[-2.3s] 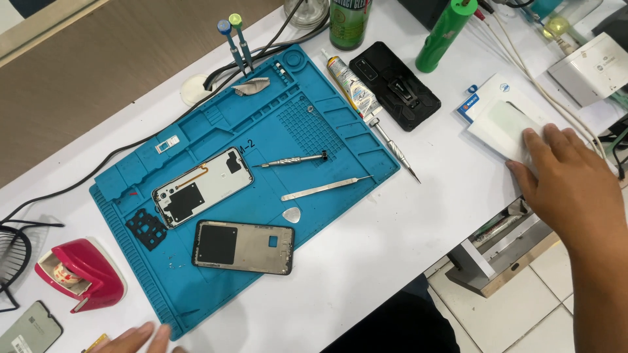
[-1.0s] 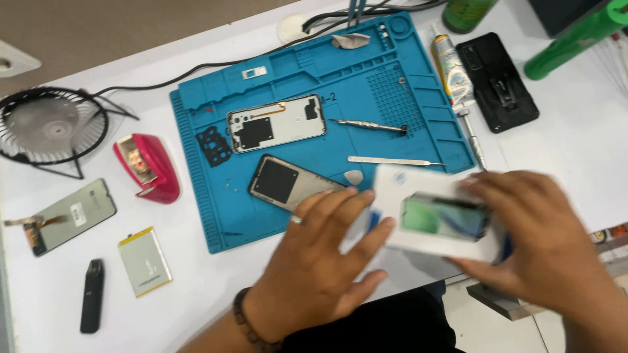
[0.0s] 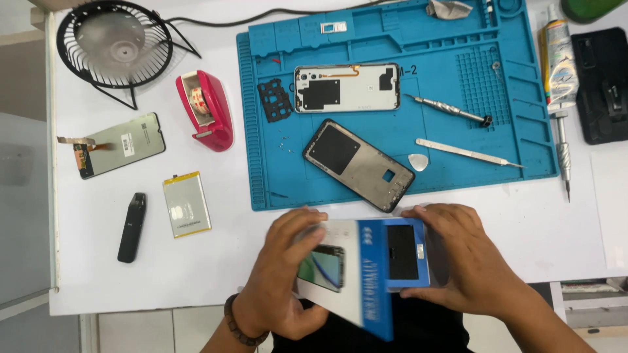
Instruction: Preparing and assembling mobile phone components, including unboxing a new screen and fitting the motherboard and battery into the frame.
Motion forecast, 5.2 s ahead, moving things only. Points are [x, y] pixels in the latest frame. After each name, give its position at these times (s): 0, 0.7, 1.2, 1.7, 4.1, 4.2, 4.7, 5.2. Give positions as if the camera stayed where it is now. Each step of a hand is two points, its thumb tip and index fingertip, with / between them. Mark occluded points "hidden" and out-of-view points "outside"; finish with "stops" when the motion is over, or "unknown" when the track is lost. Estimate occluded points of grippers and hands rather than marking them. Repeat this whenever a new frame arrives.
white and blue screen box: [358, 263] [271, 271] [279, 264] [245, 276] [294, 263] [291, 264] [276, 265] [275, 267]
new blue-backed phone screen: hidden hidden hidden hidden [366, 257] [350, 259] [320, 261] [317, 269]
black foam sheet: [402, 252] [297, 261] [322, 256] [296, 266] hidden hidden hidden hidden
small white packet: hidden [333, 260] [351, 255] [310, 246] hidden hidden hidden hidden
left hand: [330, 302]/[322, 236] [273, 278]/[245, 229] [276, 278]/[253, 228] [241, 294]/[220, 240] [249, 280]/[212, 260] [250, 281]/[220, 261] [247, 279]/[219, 259] [250, 279]/[226, 259]
right hand: [404, 297]/[413, 209] [363, 275]/[319, 243] [363, 251]/[343, 255] [316, 269]/[284, 260] [490, 243]/[488, 199] [395, 289]/[367, 251] [331, 285]/[303, 258] [307, 284]/[301, 265]

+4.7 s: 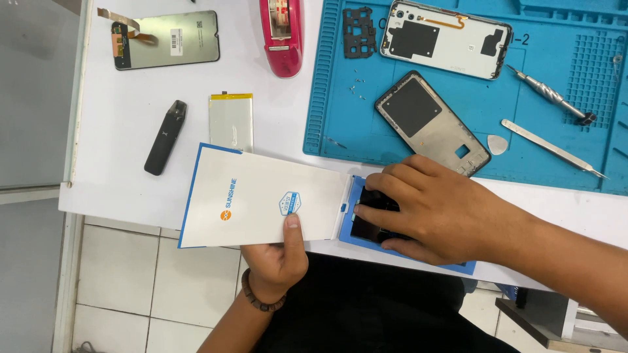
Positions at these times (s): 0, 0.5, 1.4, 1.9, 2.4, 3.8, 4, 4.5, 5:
white and blue screen box: [339, 210] [338, 211] [372, 225] [475, 247] [575, 287] hidden hidden hidden hidden
new blue-backed phone screen: [378, 218] [377, 225] [540, 268] outside [469, 236] [464, 142] [519, 111] [472, 94] [477, 91]
left hand: [293, 218]/[269, 191] [298, 218]/[276, 192] [369, 253]/[331, 186] [468, 299]/[477, 225] [447, 239]/[452, 226] [453, 155]/[457, 126] [501, 131]/[505, 105] [474, 116]/[462, 84] [475, 127]/[461, 78]
right hand: [382, 245]/[360, 211] [362, 237]/[359, 217] [523, 311]/[578, 219] outside [585, 311]/outside outside [540, 156]/[579, 114] [497, 114]/[505, 109] [495, 122]/[534, 104]

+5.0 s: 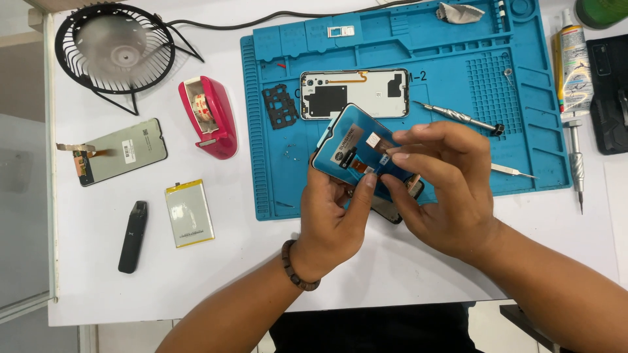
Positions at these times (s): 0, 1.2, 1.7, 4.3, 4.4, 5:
new blue-backed phone screen: [363, 152] [356, 154] [349, 154] [359, 186] [362, 189] [381, 203]
left hand: [372, 181]/[352, 141] [366, 177]/[352, 150] [362, 177]/[347, 159] [318, 181]/[378, 157] [323, 184]/[381, 156] [355, 201]/[407, 169]
right hand: [389, 172]/[403, 159] [388, 166]/[385, 170] [384, 175]/[388, 172] [494, 169]/[524, 145] [444, 178]/[465, 154] [418, 169]/[421, 156]

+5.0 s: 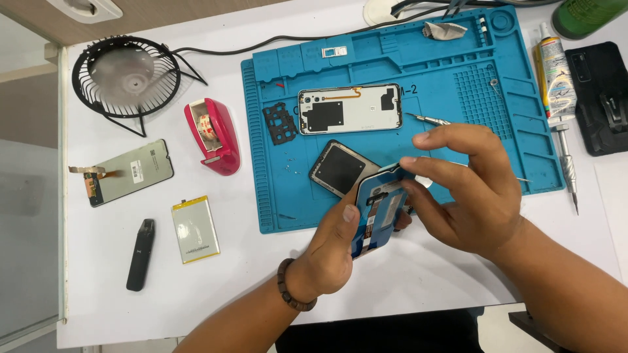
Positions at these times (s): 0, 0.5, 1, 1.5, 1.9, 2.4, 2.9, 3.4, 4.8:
new blue-backed phone screen: [378, 209] [392, 208] [354, 192] [339, 190] [470, 105] [486, 91] [437, 117] [408, 130] [367, 170]
grey phone midframe with black rim: [351, 175] [351, 175] [351, 175] [351, 175] [351, 175] [367, 195] [356, 180] [324, 170] [344, 174]
left hand: [352, 208]/[400, 176] [368, 216]/[404, 175] [330, 204]/[365, 161] [360, 204]/[368, 162] [322, 197]/[348, 137] [339, 211]/[362, 158] [342, 211]/[308, 101] [307, 192]/[284, 112] [360, 208]/[326, 127]
right hand: [411, 176]/[412, 164] [424, 174]/[427, 167] [392, 188]/[390, 144] [384, 220]/[362, 173] [470, 150]/[435, 114] [552, 100]/[445, 100] [457, 157]/[435, 100] [426, 178]/[420, 104] [379, 217]/[368, 149]

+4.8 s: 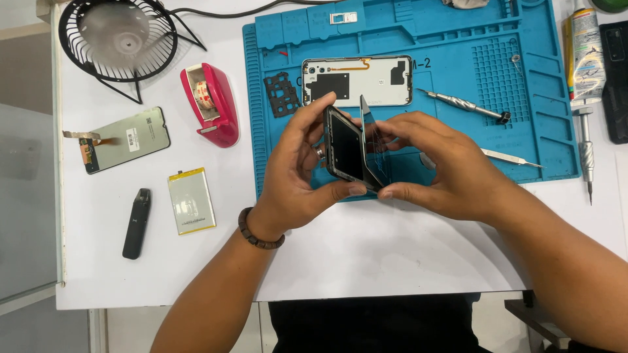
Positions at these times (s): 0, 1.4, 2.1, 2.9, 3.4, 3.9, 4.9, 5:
new blue-backed phone screen: [373, 147] [351, 150] [351, 149] [406, 151] [434, 135] [589, 56] [399, 162] [395, 164]
grey phone midframe with black rim: [347, 150] [335, 148] [346, 149] [339, 159] [332, 165] [316, 149] [355, 193] [345, 186]
left hand: [362, 187]/[330, 97] [354, 185]/[323, 93] [372, 198]/[334, 99] [360, 209]/[303, 101] [342, 208]/[281, 103] [312, 187]/[254, 85] [341, 234]/[327, 169] [342, 232]/[340, 168]
right hand: [382, 198]/[375, 125] [364, 205]/[357, 147] [366, 203]/[369, 123] [385, 217]/[373, 131] [404, 206]/[396, 112] [627, 106]/[571, 4] [447, 164]/[412, 168] [442, 167]/[409, 165]

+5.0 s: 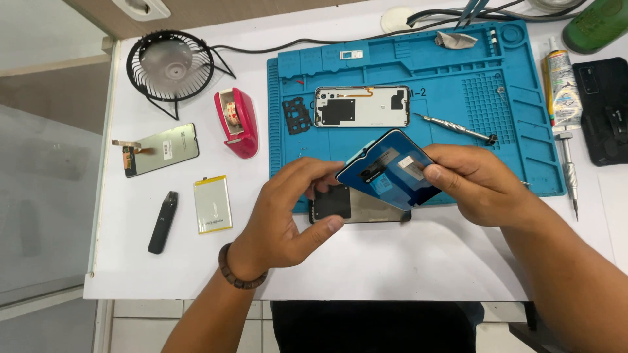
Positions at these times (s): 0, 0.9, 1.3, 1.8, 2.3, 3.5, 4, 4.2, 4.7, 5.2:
new blue-backed phone screen: [390, 171] [396, 167] [401, 164] [403, 160] stops
left hand: [342, 219]/[342, 168] [381, 191]/[388, 166] [390, 198]/[386, 170] [394, 199]/[387, 170] stops
right hand: [429, 173]/[402, 173] [414, 176]/[428, 173] [413, 172]/[439, 172] [412, 173]/[440, 175] [406, 179]/[443, 152] [406, 175]/[436, 181] [406, 171]/[446, 167] [409, 174]/[449, 161] [402, 178]/[450, 152] [403, 179]/[452, 149]

